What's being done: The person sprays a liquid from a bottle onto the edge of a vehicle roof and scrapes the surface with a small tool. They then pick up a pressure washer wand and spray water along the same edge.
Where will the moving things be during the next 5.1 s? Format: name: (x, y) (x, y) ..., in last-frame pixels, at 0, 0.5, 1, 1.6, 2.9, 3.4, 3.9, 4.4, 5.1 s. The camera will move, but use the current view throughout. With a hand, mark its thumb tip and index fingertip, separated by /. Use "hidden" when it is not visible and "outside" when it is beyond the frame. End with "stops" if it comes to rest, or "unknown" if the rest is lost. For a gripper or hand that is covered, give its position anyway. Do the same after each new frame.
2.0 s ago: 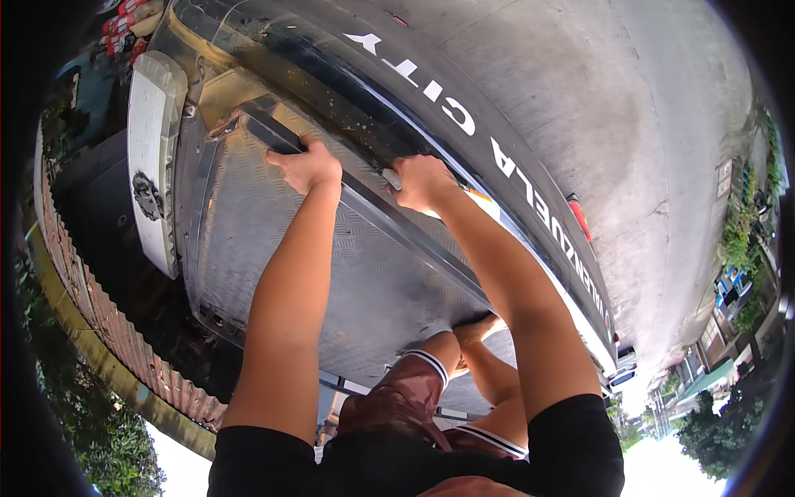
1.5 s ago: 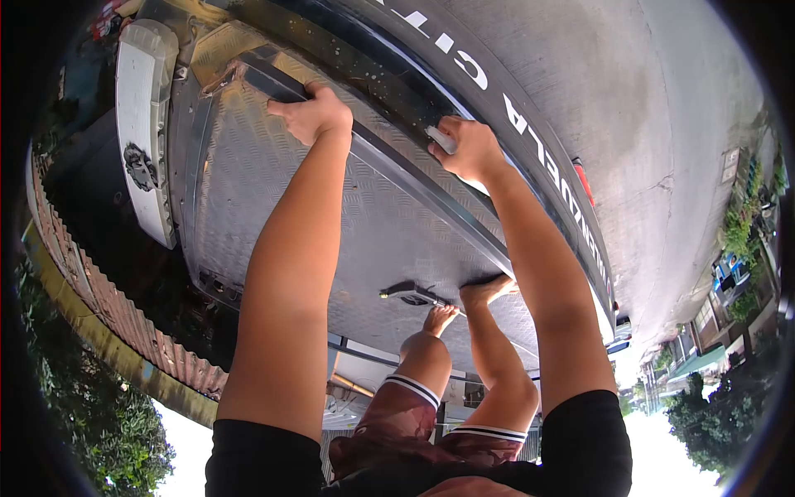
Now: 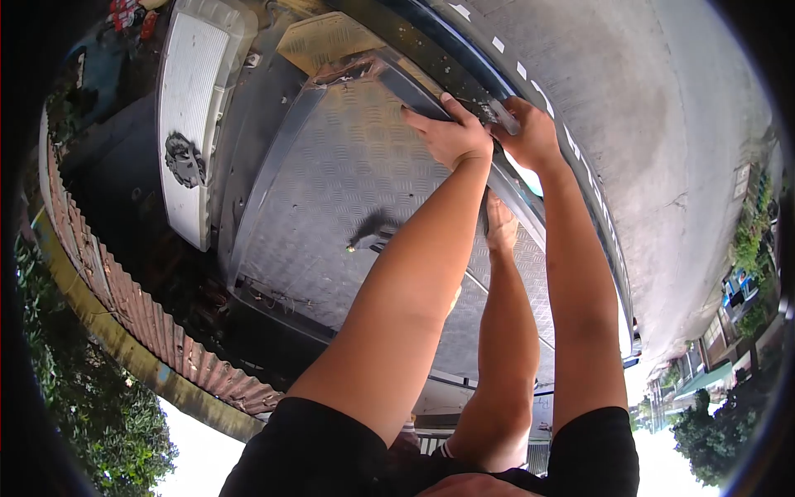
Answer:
white spray bottle with blue liquid: (522, 168) (478, 108) (435, 86) (457, 57) (513, 104) (553, 193) (563, 294) (425, 431) (341, 369)
black pressure washer gun with hose: (373, 240) (373, 240) (373, 240) (373, 240) (373, 240) (373, 240) (373, 240) (373, 240) (430, 343)
left hand: (444, 95)/(400, 107) (446, 98)/(405, 102) (496, 114)/(435, 46) (326, 106)/(275, 80) (277, 115)/(261, 114) (270, 117)/(261, 115) (281, 127)/(273, 115) (414, 271)/(433, 270) (418, 378)/(437, 363)
right hand: (488, 130)/(502, 112) (396, 65)/(420, 52) (340, 79)/(363, 37) (376, 46)/(377, 12) (470, 78)/(471, 64) (539, 169)/(542, 141) (570, 292)/(597, 278) (426, 450)/(434, 450) (343, 388)/(343, 384)

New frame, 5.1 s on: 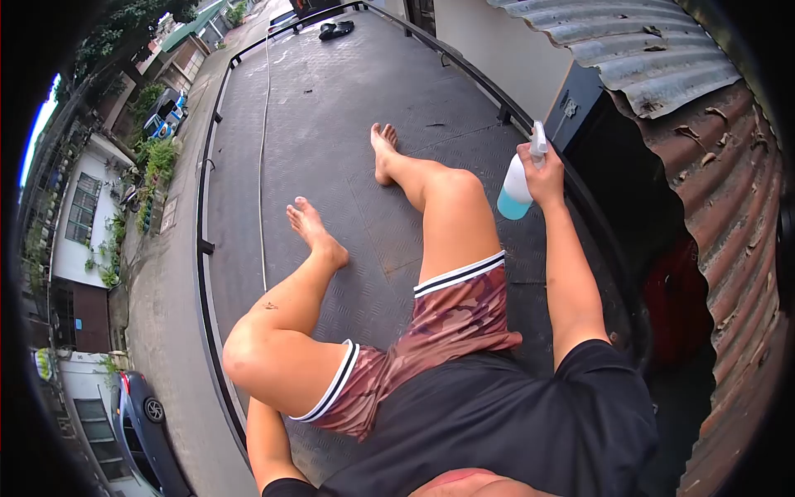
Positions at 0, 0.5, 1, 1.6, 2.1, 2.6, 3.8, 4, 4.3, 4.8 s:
white spray bottle with blue liquid: (518, 184) (545, 242) (550, 240) (533, 251) (540, 248) stops
black pressure washer gun with hose: (271, 272) (248, 194) (294, 180) (316, 193) (342, 324) (191, 369) (342, 197) (397, 190) (399, 140) (310, 187)
left hand: (311, 215)/(299, 227) (261, 208)/(244, 195) (305, 198)/(291, 178) (333, 200)/(324, 203) (316, 333)/(351, 318) (154, 451)/(161, 407) (332, 251)/(344, 220) (382, 256)/(393, 230) (352, 206)/(357, 238) (274, 220)/(255, 235)
right hand: (520, 144)/(527, 143) (559, 221)/(572, 214) (564, 214)/(575, 210) (540, 229)/(558, 216) (559, 247)/(583, 232) (295, 262)/(290, 223) (361, 358)/(370, 349) (355, 350)/(365, 343) (349, 320)/(350, 294) (526, 262)/(526, 257)

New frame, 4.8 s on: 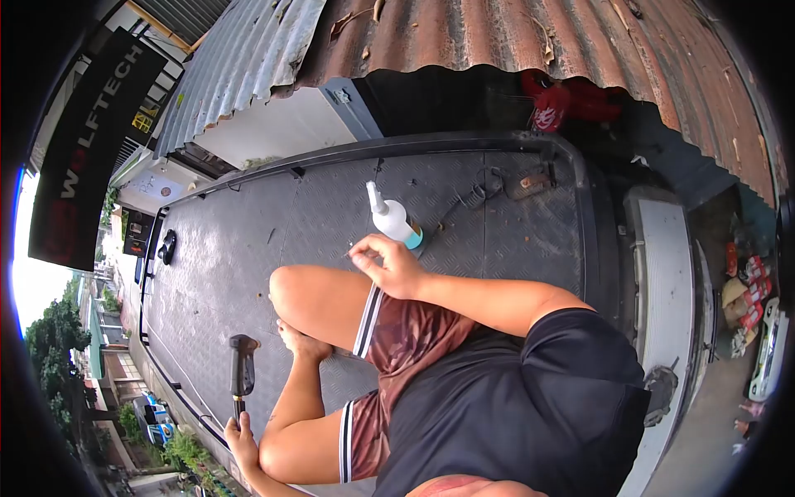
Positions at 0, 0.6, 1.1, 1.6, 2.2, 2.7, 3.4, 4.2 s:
black pressure washer gun with hose: (241, 370) (265, 280) (271, 186) (258, 241) (273, 342) stops
left hand: (243, 410)/(246, 429) (245, 299)/(223, 302) (258, 220)/(238, 233) (239, 273)/(226, 294) (256, 367)/(245, 378) (257, 370)/(244, 379) stops
right hand: (359, 260)/(359, 256) (524, 250)/(534, 232) stops

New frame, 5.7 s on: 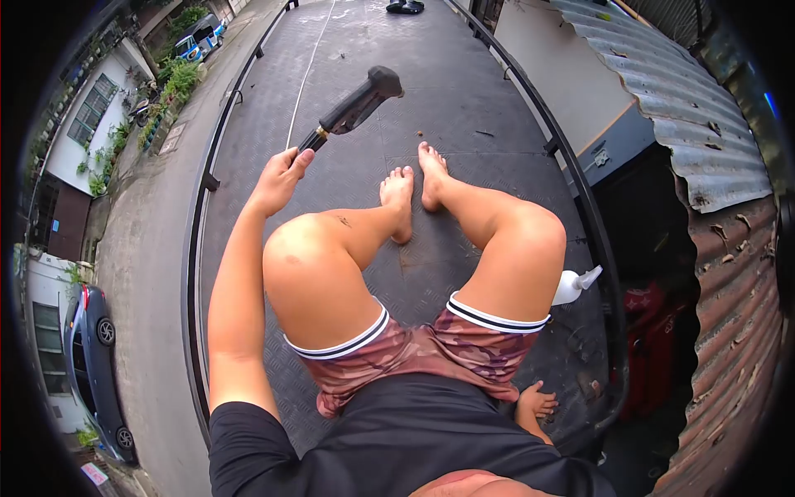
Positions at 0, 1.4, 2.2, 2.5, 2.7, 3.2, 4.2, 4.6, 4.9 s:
black pressure washer gun with hose: (354, 106) (203, 183) (215, 266) (196, 226) (151, 219) (167, 173) (195, 165) (204, 173) (213, 171)
left hand: (311, 151)/(299, 174) (228, 303)/(223, 286) (246, 321)/(231, 315) (240, 367)/(228, 362) (235, 372)/(223, 372) (240, 380)/(227, 387) (232, 374)/(232, 388) (237, 377)/(233, 390) (241, 379)/(234, 391)
right hand: (541, 383)/(555, 394) (258, 328)/(278, 189) (240, 285)/(194, 246) (221, 247)/(182, 214) (165, 230)/(141, 208) (172, 173)/(171, 161) (200, 165)/(197, 154) (206, 173)/(207, 162) (212, 165)/(213, 160)

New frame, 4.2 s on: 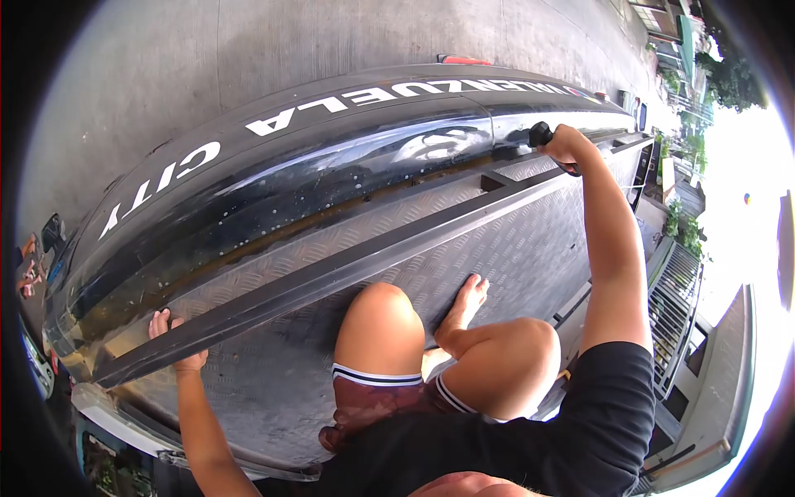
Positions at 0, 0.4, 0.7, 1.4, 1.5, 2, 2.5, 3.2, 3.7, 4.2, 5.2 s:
black pressure washer gun with hose: (543, 137) (521, 143) (516, 157) (572, 163) (586, 167) (590, 156) (562, 139) (564, 150) (592, 150) (600, 136) (584, 135)
left hand: (205, 332)/(179, 320) (204, 329)/(176, 319) (202, 326)/(176, 322) (202, 328)/(180, 319) (202, 327)/(180, 319) (241, 318)/(216, 330) (357, 287)/(308, 264) (354, 282)/(301, 268) (352, 269)/(302, 273) (351, 269)/(295, 274) (347, 269)/(293, 273)
right hand: (538, 150)/(560, 159) (520, 158)/(536, 156) (528, 170)/(533, 161) (565, 179)/(576, 174) (582, 190)/(585, 185) (589, 171)/(596, 166) (569, 153)/(573, 146) (571, 160)/(577, 155) (592, 161)/(593, 153) (598, 143)/(604, 148) (583, 144)/(588, 143)

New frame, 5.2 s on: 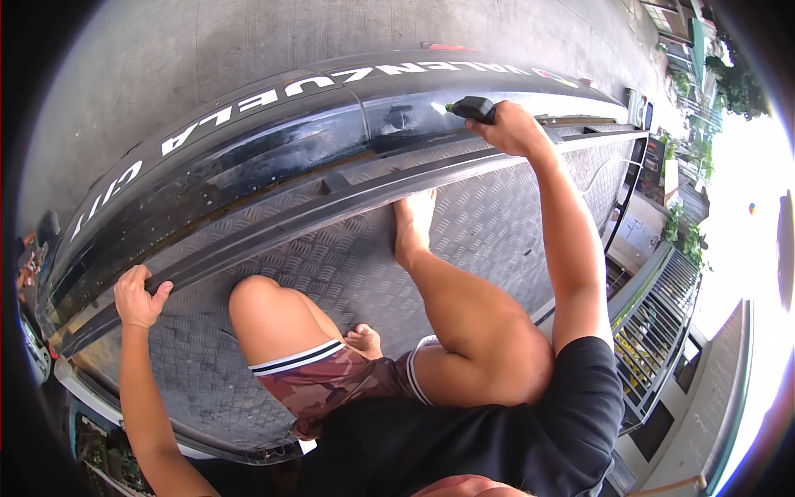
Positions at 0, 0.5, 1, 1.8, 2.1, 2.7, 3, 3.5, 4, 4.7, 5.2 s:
black pressure washer gun with hose: (476, 111) (531, 108) (528, 117) (445, 146) (451, 141) (484, 133) (502, 119) (424, 113) (430, 123) (454, 107) (499, 85)
right hand: (470, 122)/(489, 121) (521, 112)/(539, 124) (522, 118)/(545, 137) (461, 157)/(469, 147) (472, 150)/(479, 143) (494, 144)/(507, 138) (499, 130)/(514, 124) (430, 123)/(448, 115) (434, 131)/(453, 126) (455, 117)/(475, 110) (501, 102)/(516, 95)

